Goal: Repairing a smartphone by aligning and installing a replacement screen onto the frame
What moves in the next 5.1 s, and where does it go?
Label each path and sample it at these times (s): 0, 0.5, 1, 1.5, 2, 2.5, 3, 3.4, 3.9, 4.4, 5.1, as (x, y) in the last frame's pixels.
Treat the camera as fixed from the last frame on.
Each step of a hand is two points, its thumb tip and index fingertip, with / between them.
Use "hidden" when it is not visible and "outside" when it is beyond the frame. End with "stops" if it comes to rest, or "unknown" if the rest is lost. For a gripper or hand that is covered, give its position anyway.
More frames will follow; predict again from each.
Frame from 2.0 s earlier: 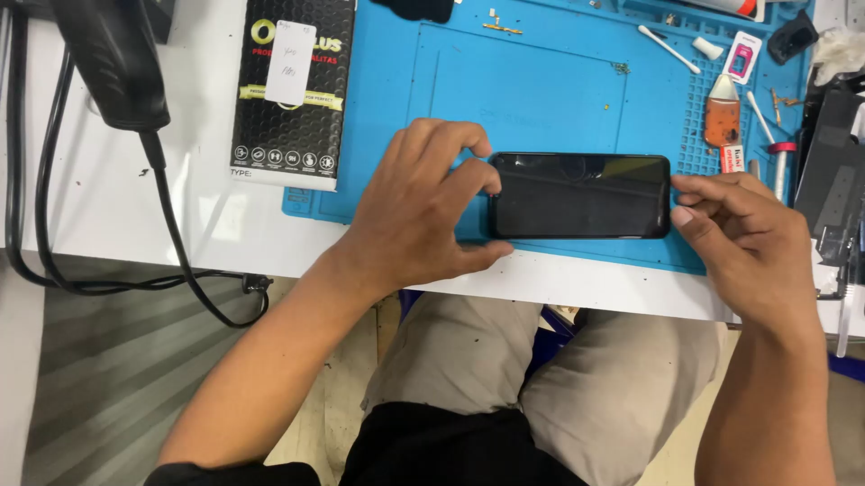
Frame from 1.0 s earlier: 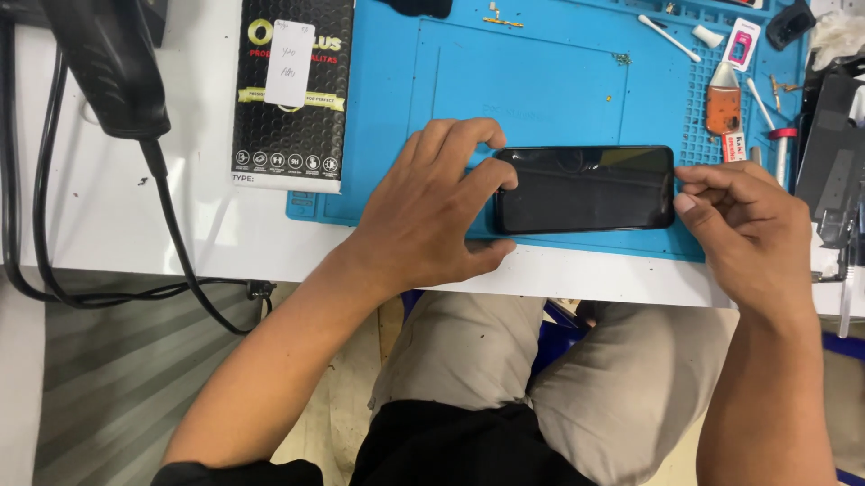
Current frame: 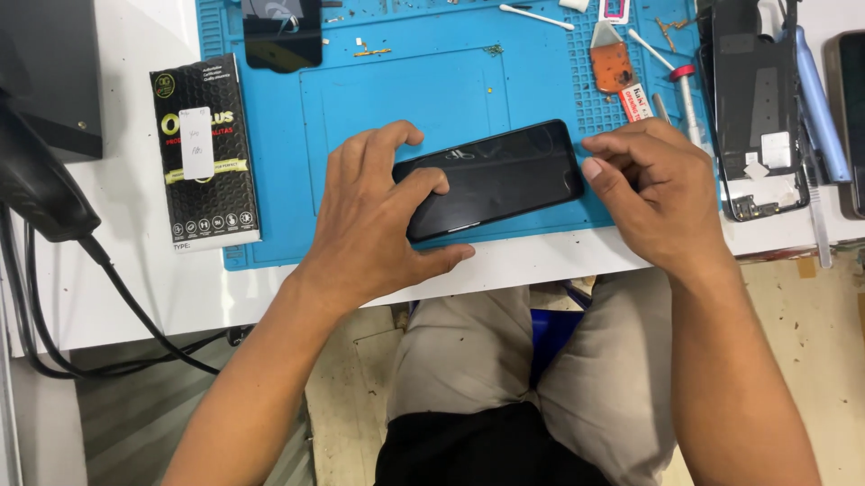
left hand: (466, 251)/(439, 191) (531, 252)/(491, 181) (589, 247)/(545, 171) (615, 235)/(576, 171) (396, 137)/(377, 106) (355, 148)/(360, 138) (358, 158)/(369, 154) (358, 162)/(371, 154) (369, 167)/(379, 158) (439, 249)/(419, 203) (436, 246)/(406, 192)
right hand: (592, 160)/(587, 143) (623, 151)/(594, 147) (629, 153)/(596, 147) (625, 153)/(597, 156) (617, 157)/(594, 158) (609, 158)/(594, 157) (609, 158)/(590, 152) (606, 158)/(590, 152) stops

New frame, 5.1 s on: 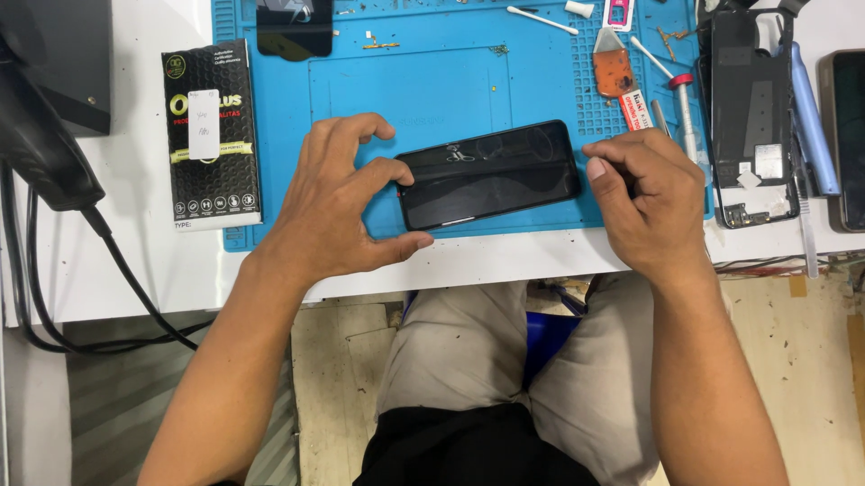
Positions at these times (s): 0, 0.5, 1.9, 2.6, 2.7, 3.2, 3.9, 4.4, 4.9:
left hand: (433, 235)/(407, 180) (472, 242)/(448, 169) (552, 238)/(534, 164) (578, 236)/(567, 161) (571, 237)/(555, 165) (518, 219)/(498, 155) (566, 167)/(544, 121) (559, 164)/(543, 124) (556, 165)/(545, 122)
right hand: (598, 160)/(587, 152) (597, 160)/(588, 153) (599, 161)/(589, 151) (600, 160)/(591, 151) (603, 161)/(591, 149) (605, 158)/(590, 149) (692, 204)/(669, 175) stops

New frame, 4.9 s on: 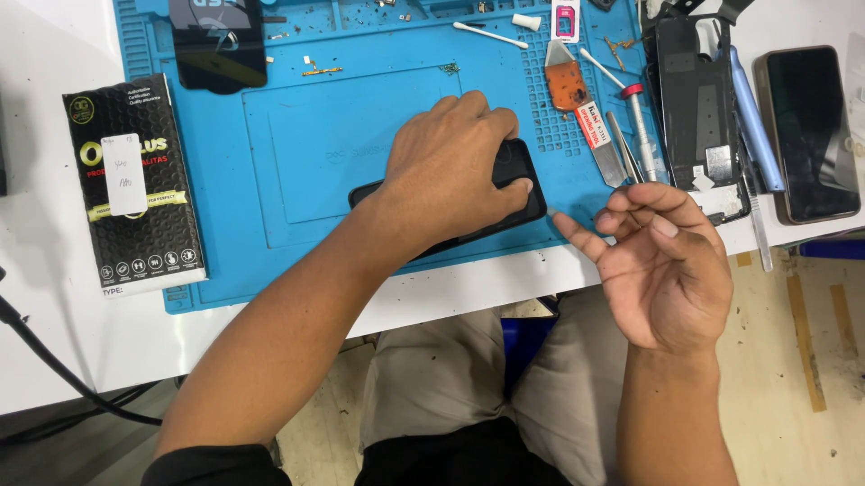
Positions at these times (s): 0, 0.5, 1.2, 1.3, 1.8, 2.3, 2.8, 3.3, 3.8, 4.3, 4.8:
left hand: (523, 185)/(506, 141) (518, 186)/(508, 143) (500, 180)/(495, 149) (497, 179)/(486, 162) (498, 179)/(497, 150) (501, 179)/(498, 148) (502, 180)/(497, 149) (512, 173)/(495, 152) stops
right hand: (658, 228)/(635, 202) (655, 230)/(633, 203) (659, 228)/(629, 200) (657, 228)/(626, 198) (652, 230)/(626, 206) (649, 232)/(623, 208) (642, 230)/(618, 212) (646, 232)/(621, 214) (642, 230)/(621, 212) (642, 217)/(622, 207) (641, 217)/(621, 210)

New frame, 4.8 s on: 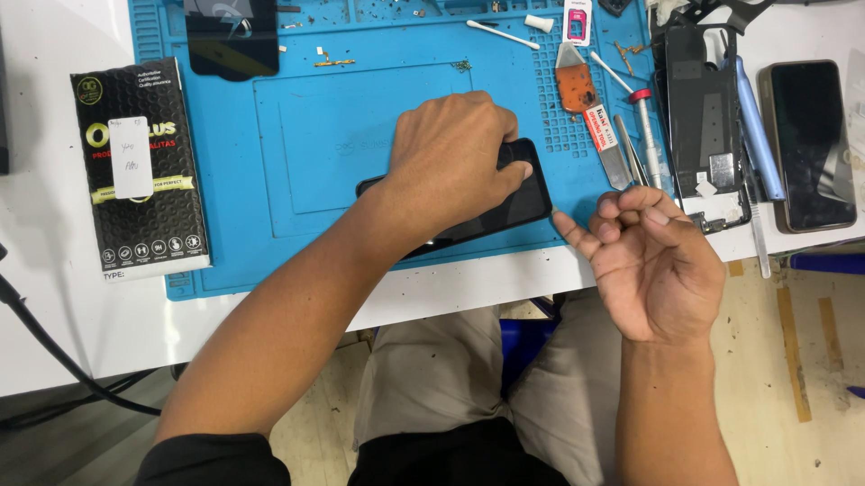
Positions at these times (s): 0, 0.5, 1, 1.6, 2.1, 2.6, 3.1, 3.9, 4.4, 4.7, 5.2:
left hand: (524, 167)/(503, 150) (518, 168)/(503, 147) (521, 167)/(504, 146) (526, 155)/(504, 141) (534, 163)/(505, 147) (535, 168)/(504, 150) (536, 172)/(506, 145) (539, 178)/(505, 141) (527, 152)/(508, 146) (522, 168)/(505, 146) (535, 181)/(505, 146)
right hand: (649, 217)/(630, 209) (657, 221)/(634, 211) (666, 224)/(650, 209) (666, 225)/(650, 210) (666, 227)/(649, 212) (669, 228)/(654, 212) (671, 231)/(656, 212) stops

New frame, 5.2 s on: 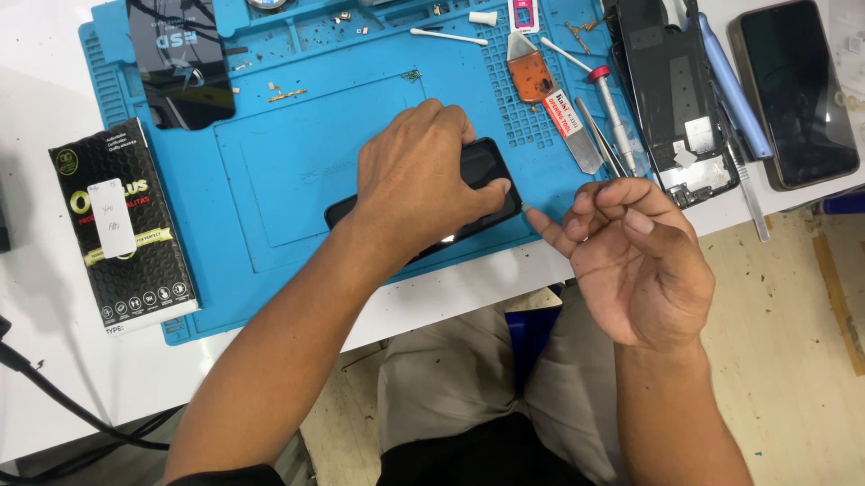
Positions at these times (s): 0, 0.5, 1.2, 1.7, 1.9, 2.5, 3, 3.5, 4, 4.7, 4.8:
left hand: (495, 183)/(462, 152) (504, 190)/(462, 149) (495, 178)/(465, 148) (499, 181)/(462, 147) (501, 182)/(462, 152) (498, 174)/(463, 150) (493, 169)/(463, 145) (502, 202)/(465, 146) stops
right hand: (629, 224)/(608, 208) (631, 222)/(613, 208) (639, 221)/(620, 206) (638, 221)/(617, 208) (638, 224)/(619, 211) (640, 221)/(622, 211) (641, 222)/(622, 210) (641, 221)/(623, 208) (648, 226)/(631, 209) (631, 250)/(618, 239) (631, 253)/(617, 243)

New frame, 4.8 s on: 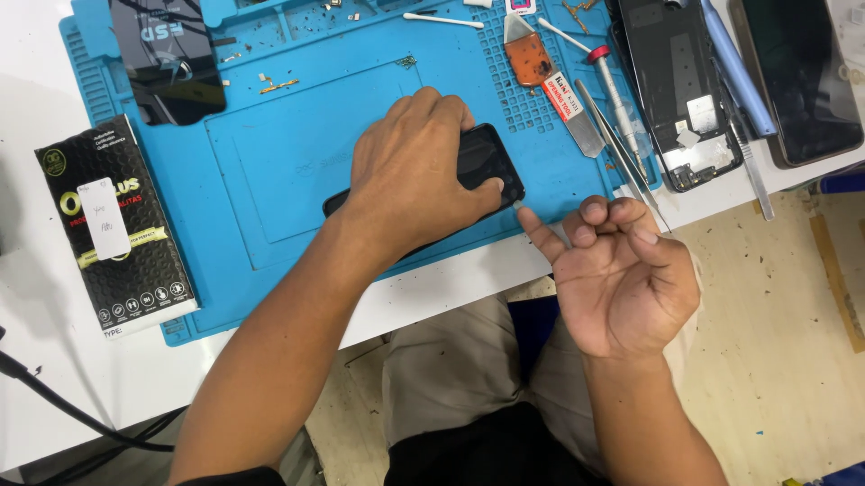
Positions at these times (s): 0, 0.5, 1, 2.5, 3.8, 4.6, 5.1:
right hand: (638, 236)/(624, 225) (647, 249)/(632, 238) (650, 243)/(633, 234) (651, 231)/(625, 217) (652, 232)/(628, 217) (657, 233)/(630, 214) (661, 230)/(629, 210)

